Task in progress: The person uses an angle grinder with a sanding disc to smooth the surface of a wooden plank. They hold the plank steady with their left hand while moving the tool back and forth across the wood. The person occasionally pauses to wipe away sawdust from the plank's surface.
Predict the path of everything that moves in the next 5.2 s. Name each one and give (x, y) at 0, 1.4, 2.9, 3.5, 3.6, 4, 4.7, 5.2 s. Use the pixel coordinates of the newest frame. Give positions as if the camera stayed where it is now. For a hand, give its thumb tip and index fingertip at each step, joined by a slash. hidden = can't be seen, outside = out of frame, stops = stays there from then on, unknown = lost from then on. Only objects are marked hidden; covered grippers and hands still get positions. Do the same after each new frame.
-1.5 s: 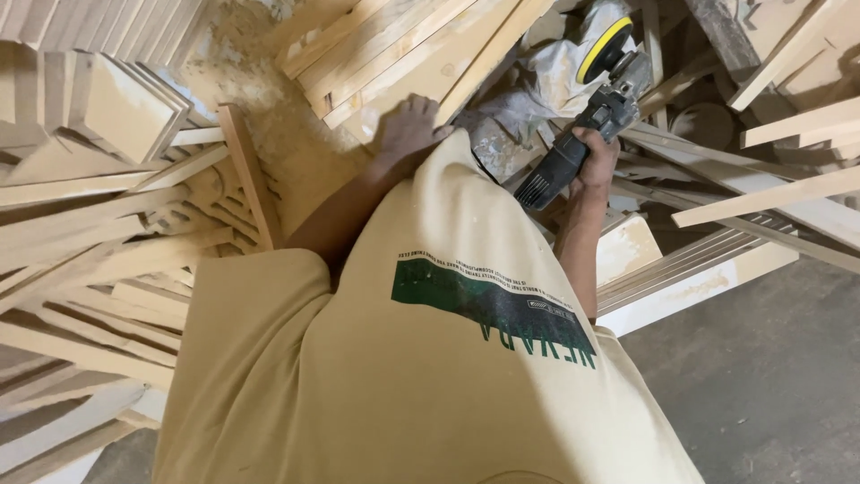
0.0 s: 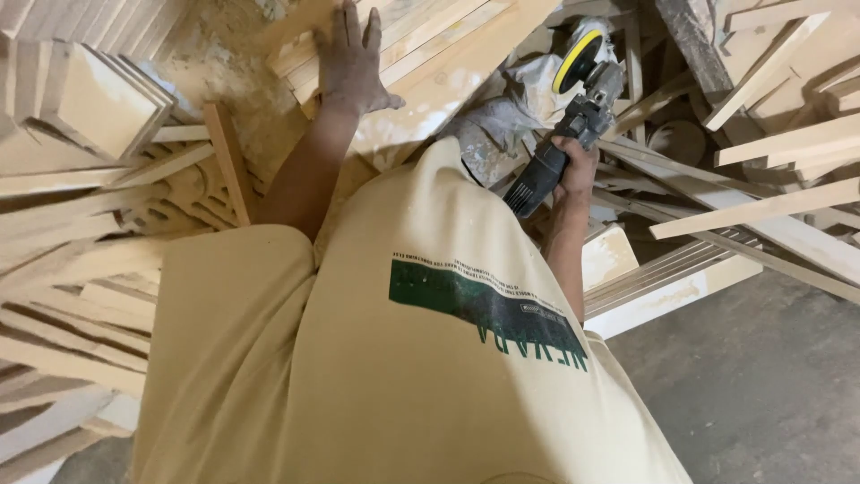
bunch of pale wooden strips: (396, 40) (403, 55) (407, 53) (411, 50) (416, 51) (415, 61) (415, 62) (400, 39)
left hand: (405, 106)/(374, 6) (309, 82)/(297, 91) (340, 39)/(335, 4) (355, 43)/(334, 19) (358, 58)/(346, 46) (394, 142)/(381, 126) (385, 131)/(361, 116) (366, 101)/(346, 80)

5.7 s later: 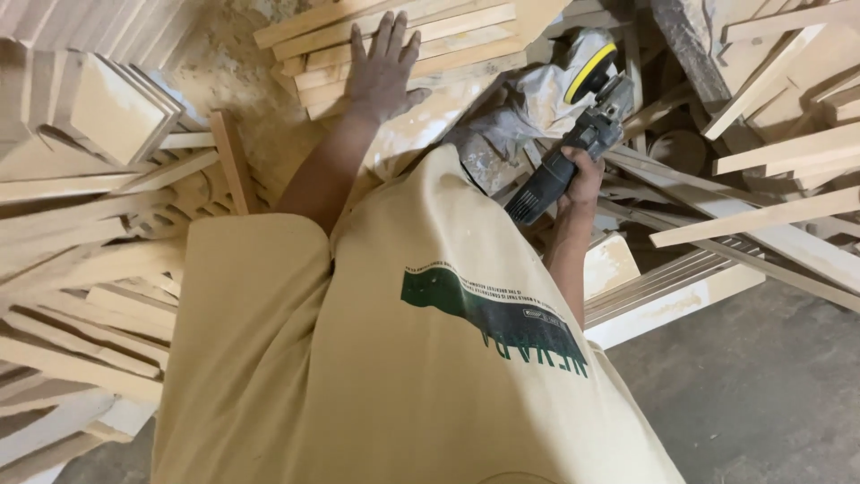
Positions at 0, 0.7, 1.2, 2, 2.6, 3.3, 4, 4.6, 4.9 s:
angle grinder with yellow sanding disc: (580, 134) (586, 141) (583, 142) (458, 45) (504, 10) (462, 48) (444, 74) (462, 81) (524, 46)
bunch of pale wooden strips: (403, 47) (407, 30) (416, 38) (395, 51) stops
left hand: (431, 92)/(418, 31) (354, 13)/outside (357, 8)/(360, 5) (354, 43)/(321, 19) (357, 45)/(328, 22) (354, 42)/(324, 19) stops
right hand: (566, 149)/(570, 144) (570, 152)/(573, 145) (567, 153)/(569, 146) (423, 69)/(450, 54) (482, 45)/(498, 32) (448, 78)/(463, 45) (458, 108)/(456, 64) (468, 114)/(472, 78) (512, 90)/(517, 65)

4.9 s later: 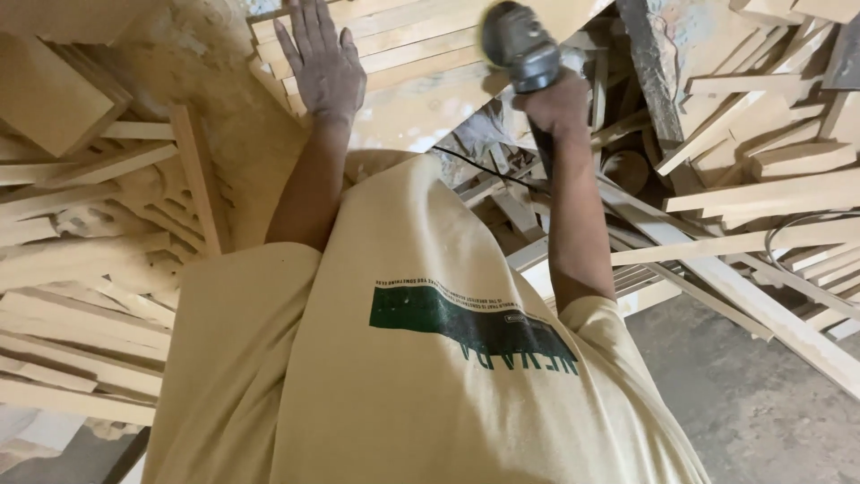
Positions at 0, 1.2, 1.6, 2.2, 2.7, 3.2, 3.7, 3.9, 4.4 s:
angle grinder with yellow sanding disc: (532, 65) (538, 80) (446, 115) (445, 124) (500, 112) (566, 158) (527, 168) (527, 168) (469, 152)
bunch of pale wooden strips: (396, 40) (396, 40) (396, 40) (396, 40) (396, 40) (390, 60) (387, 65) (384, 69) (408, 76)
left hand: (349, 29)/outside (354, 29)/(323, 5) (349, 27)/outside (348, 23)/outside (353, 23)/outside (383, 114)/(372, 94) (389, 104)/(367, 88) (390, 111)/(369, 94) (362, 137)/(373, 113)
right hand: (515, 107)/(522, 82) (526, 123)/(530, 94) (467, 149)/(461, 90) (451, 154)/(467, 120) (491, 142)/(502, 112) (544, 174)/(552, 166) (510, 190)/(521, 187) (509, 192)/(519, 184) (465, 188)/(479, 143)

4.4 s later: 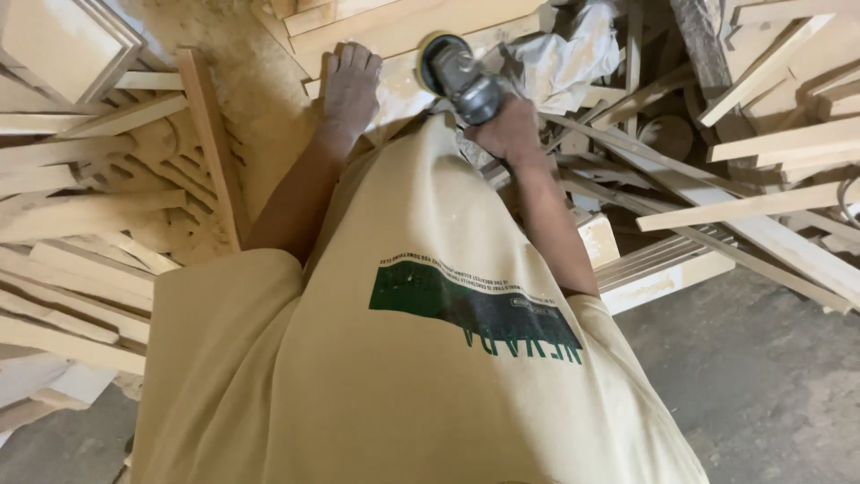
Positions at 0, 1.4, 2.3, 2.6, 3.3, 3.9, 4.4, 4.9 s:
angle grinder with yellow sanding disc: (473, 94) (574, 125) (572, 136) (579, 146) (571, 133) (471, 31) (502, 4) (546, 0)
bunch of pale wooden strips: (410, 24) outside (412, 3) outside (413, 3) (408, 34) stops
left hand: (365, 90)/(374, 64) (417, 30)/outside outside outside (424, 61)/outside (373, 10)/outside stops
right hand: (469, 133)/(484, 84) (552, 139)/(559, 133) (551, 149)/(557, 142) (557, 157)/(563, 153) (547, 148)/(555, 144) (460, 67)/(482, 37) (481, 44)/(502, 10) (515, 34)/(532, 9)

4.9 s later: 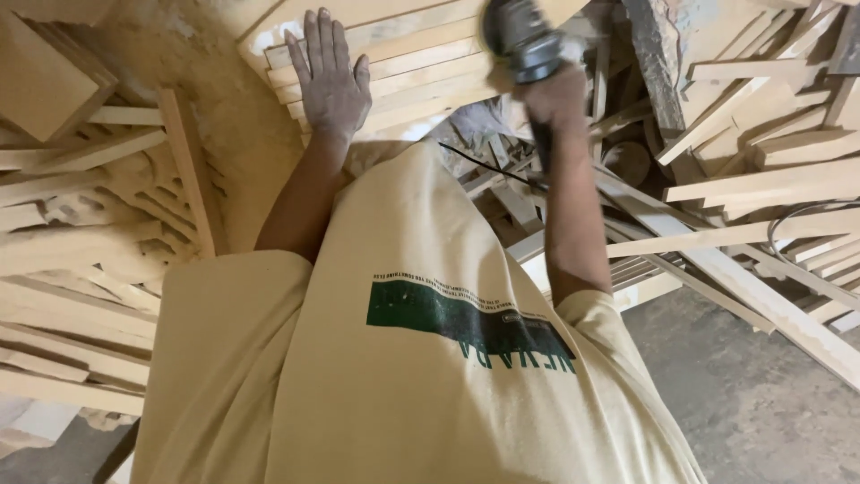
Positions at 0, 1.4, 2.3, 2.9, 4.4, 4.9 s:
angle grinder with yellow sanding disc: (533, 56) (485, 111) (515, 96) (533, 102) (540, 120) (474, 134)
left hand: (368, 53)/(335, 14) (365, 37)/(319, 6) (364, 40)/(318, 4) (365, 41)/(317, 5) (402, 123)/(387, 60) (403, 118)/(379, 54)
right hand: (504, 85)/(520, 61) (481, 146)/(488, 114) (503, 134)/(517, 103) (520, 142)/(534, 113) (520, 150)/(532, 143) (481, 168)/(493, 137)

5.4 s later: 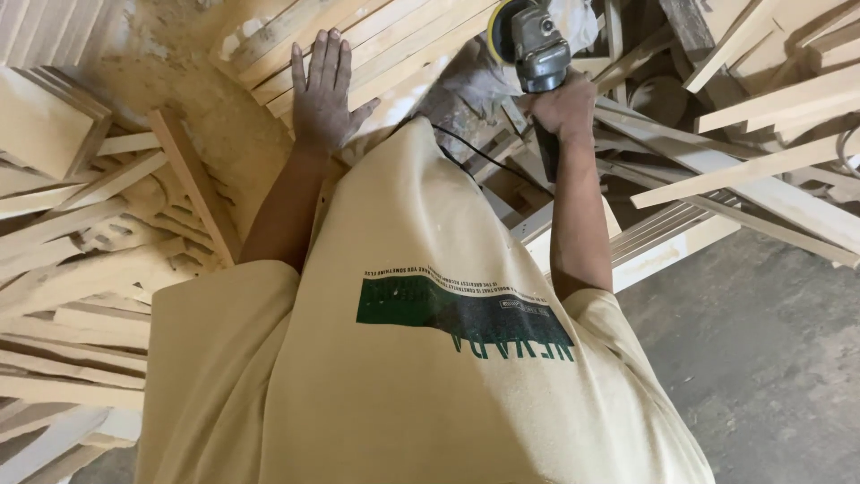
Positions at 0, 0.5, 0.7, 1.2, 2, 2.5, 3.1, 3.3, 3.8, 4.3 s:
angle grinder with yellow sanding disc: (540, 65) (450, 85) (436, 71) (434, 82) (535, 51) (523, 70) (565, 121) (569, 137) (577, 140) (567, 132)
bunch of pale wooden strips: (379, 47) (379, 47) (379, 47) (379, 47) (379, 47) (379, 47) (384, 27) (379, 30) (378, 27) (385, 26)
left hand: (382, 101)/(347, 40) (337, 75)/(303, 39) (335, 77)/(304, 40) (335, 77)/(305, 41) (335, 75)/(303, 38) (333, 73)/(300, 36) (329, 47)/(288, 12) (330, 47)/(289, 9) (277, 16)/(271, 6) (325, 41)/(309, 7)
right hand: (527, 101)/(538, 91) (461, 128)/(464, 84) (457, 110)/(455, 68) (457, 119)/(451, 70) (517, 88)/(531, 70) (513, 105)/(521, 82) (545, 130)/(552, 124) (558, 138)/(557, 136) (560, 146)/(561, 143) (551, 144)/(557, 138)

